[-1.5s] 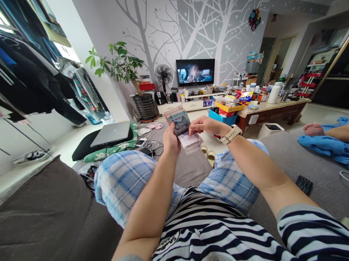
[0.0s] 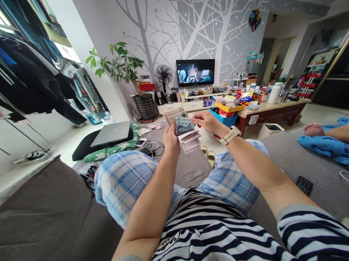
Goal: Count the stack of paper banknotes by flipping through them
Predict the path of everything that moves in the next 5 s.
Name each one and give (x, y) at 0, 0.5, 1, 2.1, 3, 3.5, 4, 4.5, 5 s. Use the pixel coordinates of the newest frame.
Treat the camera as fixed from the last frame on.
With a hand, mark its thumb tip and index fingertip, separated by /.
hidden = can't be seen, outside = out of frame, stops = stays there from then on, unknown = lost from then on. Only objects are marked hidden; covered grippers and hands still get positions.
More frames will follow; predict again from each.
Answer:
left hand: (175, 124)/(178, 124) (176, 124)/(178, 127) (177, 124)/(179, 124) (182, 126)/(181, 123) (178, 124)/(179, 124) (178, 125)/(180, 124) (179, 125)/(180, 123) (182, 127)/(181, 123) (177, 125)/(179, 124)

